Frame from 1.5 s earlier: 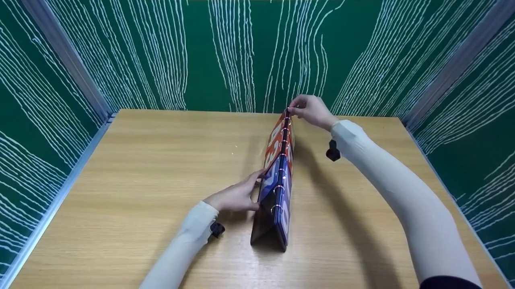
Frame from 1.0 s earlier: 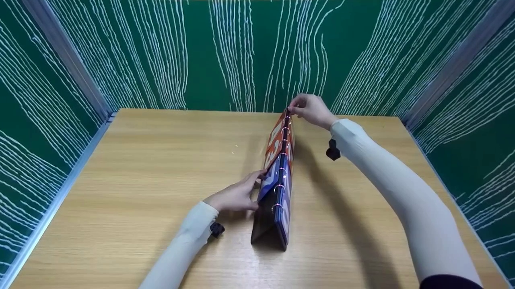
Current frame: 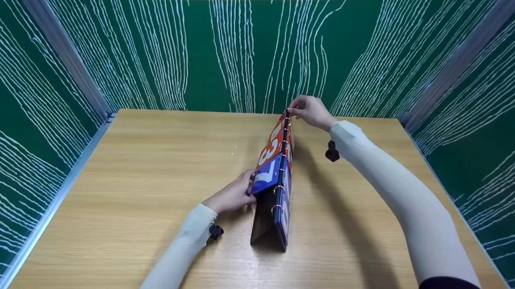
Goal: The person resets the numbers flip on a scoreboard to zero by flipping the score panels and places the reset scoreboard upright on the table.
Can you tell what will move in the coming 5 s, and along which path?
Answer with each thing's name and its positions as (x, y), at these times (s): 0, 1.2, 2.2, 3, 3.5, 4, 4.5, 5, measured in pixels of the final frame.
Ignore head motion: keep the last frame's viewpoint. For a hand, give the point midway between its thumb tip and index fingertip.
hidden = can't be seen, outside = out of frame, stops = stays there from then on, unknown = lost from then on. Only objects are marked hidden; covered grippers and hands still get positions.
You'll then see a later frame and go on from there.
blue score card with 7 on the front and 8 on the back: (266, 175) (265, 176) (267, 175) (256, 166) (253, 155) (263, 149) (275, 142) (304, 144)
left hand: (267, 182) (263, 183) (262, 186) (243, 169) (243, 146) (253, 137) (282, 140) (305, 162)

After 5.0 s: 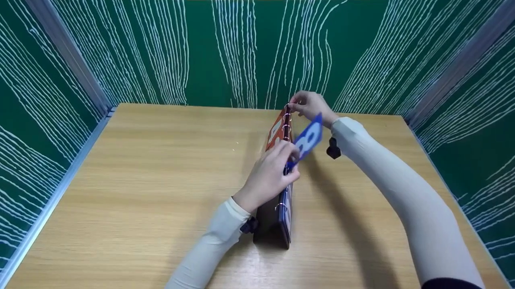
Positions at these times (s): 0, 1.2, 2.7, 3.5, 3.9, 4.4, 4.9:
blue score card with 7 on the front and 8 on the back: (307, 140) (321, 166) (321, 168) (305, 179) (297, 185) (295, 183) (293, 180)
left hand: (307, 159) (314, 177) (317, 174) (311, 184) (314, 176) (311, 168) (285, 154)

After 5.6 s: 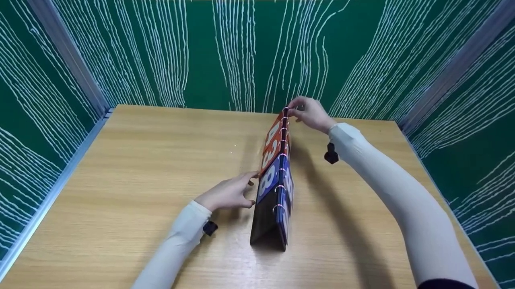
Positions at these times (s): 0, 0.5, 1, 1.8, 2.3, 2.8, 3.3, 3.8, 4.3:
blue score card with 8 on the front: (268, 179) (269, 179) (269, 179) (267, 176) (263, 170) (256, 166) (253, 155) (268, 144) (280, 143)
left hand: (268, 185) (273, 185) (272, 187) (271, 182) (258, 175) (246, 170) (237, 153) (275, 145) (294, 141)

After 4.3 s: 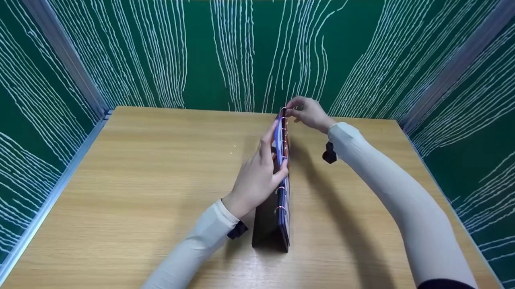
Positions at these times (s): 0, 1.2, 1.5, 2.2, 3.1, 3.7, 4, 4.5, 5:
blue score card with 8 on the front: (279, 144) (308, 186) hidden hidden hidden hidden hidden hidden hidden
left hand: (294, 142) (311, 181) (310, 182) (310, 181) (289, 164) (278, 150) (281, 151) (276, 161) (277, 163)
right hand: (297, 109) (297, 109) (297, 109) (297, 109) (315, 129) (292, 202) (288, 211) (287, 222) (290, 208)

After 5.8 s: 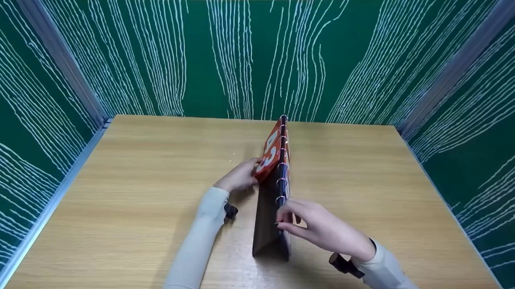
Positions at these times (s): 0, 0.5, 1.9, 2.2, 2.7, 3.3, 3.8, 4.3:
left hand: (273, 169) (262, 162) (264, 167) (262, 168) (258, 166) (270, 169) (277, 168) (275, 168)

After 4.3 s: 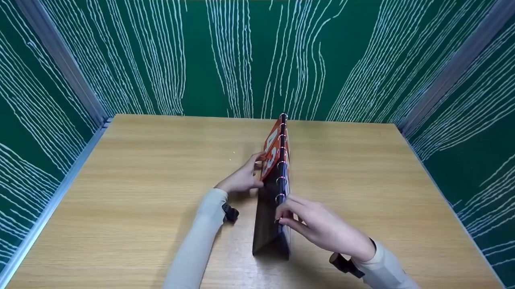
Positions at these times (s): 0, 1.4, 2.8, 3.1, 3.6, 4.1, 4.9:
red score card with 3 on the front: (270, 159) (258, 150) (265, 125) (272, 124) (287, 118) (308, 151) (290, 161)
left hand: (275, 167) (249, 149) (264, 126) (274, 129) (291, 142) (295, 150) (293, 150)

